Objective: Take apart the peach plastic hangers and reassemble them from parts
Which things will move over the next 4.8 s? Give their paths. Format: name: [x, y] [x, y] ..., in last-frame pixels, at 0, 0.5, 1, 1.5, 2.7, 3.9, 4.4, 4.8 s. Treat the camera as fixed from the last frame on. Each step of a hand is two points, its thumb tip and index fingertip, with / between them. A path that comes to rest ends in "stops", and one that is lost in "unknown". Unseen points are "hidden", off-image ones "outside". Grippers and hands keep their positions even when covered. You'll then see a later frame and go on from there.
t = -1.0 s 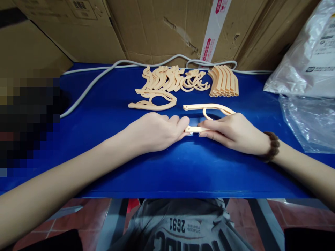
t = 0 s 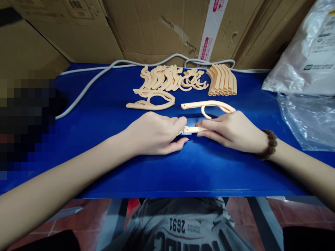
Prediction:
peach plastic folding hanger: [210, 116] [210, 116] [212, 110] [205, 111] [205, 116] [208, 115] stops
left hand: [186, 136]/[177, 131] [187, 135]/[176, 132] [187, 125]/[178, 123] [185, 130]/[180, 129] [179, 123]/[178, 121] [175, 118]/[182, 122] [174, 119]/[178, 126] [183, 129]/[177, 123]
right hand: [200, 133]/[197, 129] [200, 132]/[197, 129] [200, 127]/[200, 123] [202, 126]/[203, 124] [209, 111]/[203, 114] [215, 102]/[214, 103] [215, 102]/[217, 105] [213, 104]/[214, 106]

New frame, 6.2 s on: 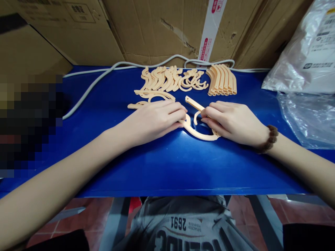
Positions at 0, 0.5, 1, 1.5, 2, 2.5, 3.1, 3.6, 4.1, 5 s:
peach plastic folding hanger: [202, 123] [199, 129] [194, 132] [187, 132] [180, 124] [178, 124] stops
curved peach plastic hanger clip: hidden hidden hidden hidden hidden hidden hidden [153, 84] [152, 80] [209, 103]
left hand: [184, 123]/[182, 120] [183, 121]/[182, 117] [184, 120]/[183, 111] [183, 124]/[184, 118] [179, 115]/[181, 117] [179, 110]/[181, 114] [161, 84]/[156, 87] [163, 85]/[154, 85] [160, 83]/[155, 79] [203, 127]/[200, 128]
right hand: [203, 119]/[203, 120] [199, 127]/[201, 125] [204, 131]/[202, 132] [198, 137]/[196, 137] [199, 133]/[203, 125] [194, 141]/[199, 139] [197, 138]/[200, 135] [198, 135]/[200, 134] [198, 136]/[199, 134] [207, 119]/[193, 101]

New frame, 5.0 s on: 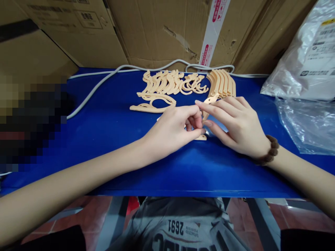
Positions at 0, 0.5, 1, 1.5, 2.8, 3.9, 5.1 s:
peach plastic folding hanger: [177, 125] [177, 125] [180, 126] [180, 126] [182, 118] stops
curved peach plastic hanger clip: [208, 107] [218, 113] [224, 112] [220, 108] [218, 117] [219, 118] [217, 119]
left hand: [201, 129]/[199, 130] [201, 119]/[186, 125] [190, 127]/[190, 118] [195, 143]/[191, 135] [198, 125]/[191, 126] [197, 126]/[201, 125] [198, 128]/[196, 128]
right hand: [205, 122]/[193, 105] [207, 116]/[213, 110] [211, 109]/[217, 104] [212, 107]/[207, 95] [212, 116]/[220, 129] [209, 123]/[199, 120] [203, 124]/[216, 132]

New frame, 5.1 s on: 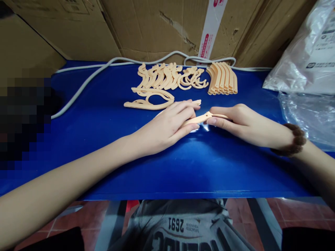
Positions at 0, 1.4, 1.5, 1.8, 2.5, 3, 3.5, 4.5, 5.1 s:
peach plastic folding hanger: [181, 116] [180, 117] [180, 117] [180, 118] [181, 119] [182, 122] [184, 127] [186, 129] [185, 132]
curved peach plastic hanger clip: [220, 116] [218, 119] [218, 119] [218, 121] [217, 123] [221, 127] [219, 143] [214, 136] [199, 147]
left hand: [199, 126]/[196, 126] [198, 127]/[199, 122] [198, 127]/[200, 122] [198, 127]/[201, 122] [197, 126]/[199, 126] [199, 134]/[198, 134] [183, 123]/[197, 121] [185, 124]/[182, 114] [189, 122]/[190, 112]
right hand: [204, 122]/[218, 129] [207, 123]/[213, 126] [207, 123]/[214, 126] [208, 124]/[213, 123] [208, 124]/[211, 120] [205, 138]/[221, 129] [202, 166]/[218, 143] [200, 147]/[213, 134] [195, 169]/[202, 153]

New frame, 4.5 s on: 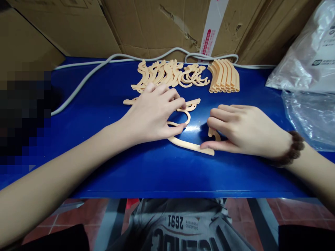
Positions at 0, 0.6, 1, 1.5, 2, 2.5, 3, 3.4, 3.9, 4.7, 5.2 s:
peach plastic folding hanger: [186, 128] [186, 130] [186, 131] [191, 121] [191, 121] [192, 121] [194, 127] [194, 115] [196, 106] [153, 91] [152, 94]
curved peach plastic hanger clip: [214, 135] [199, 146] [196, 148] hidden hidden hidden hidden hidden hidden hidden hidden
left hand: [185, 122]/[182, 112] [189, 120]/[190, 111] [191, 120]/[189, 110] [191, 119]/[190, 110] [183, 111]/[191, 111] [180, 113]/[195, 108] [195, 147]/[202, 104] [190, 131]/[201, 94] [188, 123]/[203, 87] [154, 103]/[155, 75] [149, 109]/[156, 81]
right hand: [200, 146]/[214, 132] [194, 168]/[203, 152] [197, 168]/[201, 161] [211, 133]/[205, 127] [212, 128]/[207, 123] [210, 118]/[207, 112] [200, 146]/[194, 119] [207, 109]/[214, 109] [210, 104]/[222, 116] [203, 122]/[200, 117] [203, 125]/[197, 119]

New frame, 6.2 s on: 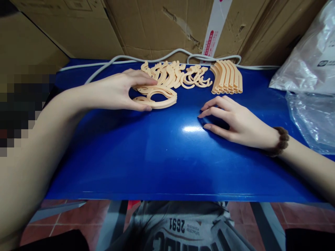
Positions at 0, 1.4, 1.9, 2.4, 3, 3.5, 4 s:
left hand: [151, 112]/[158, 84] [141, 89]/[139, 80] [132, 107]/[126, 98] [130, 106]/[126, 99] [132, 106]/[128, 100] [132, 108]/[129, 84] [138, 106]/[139, 67]

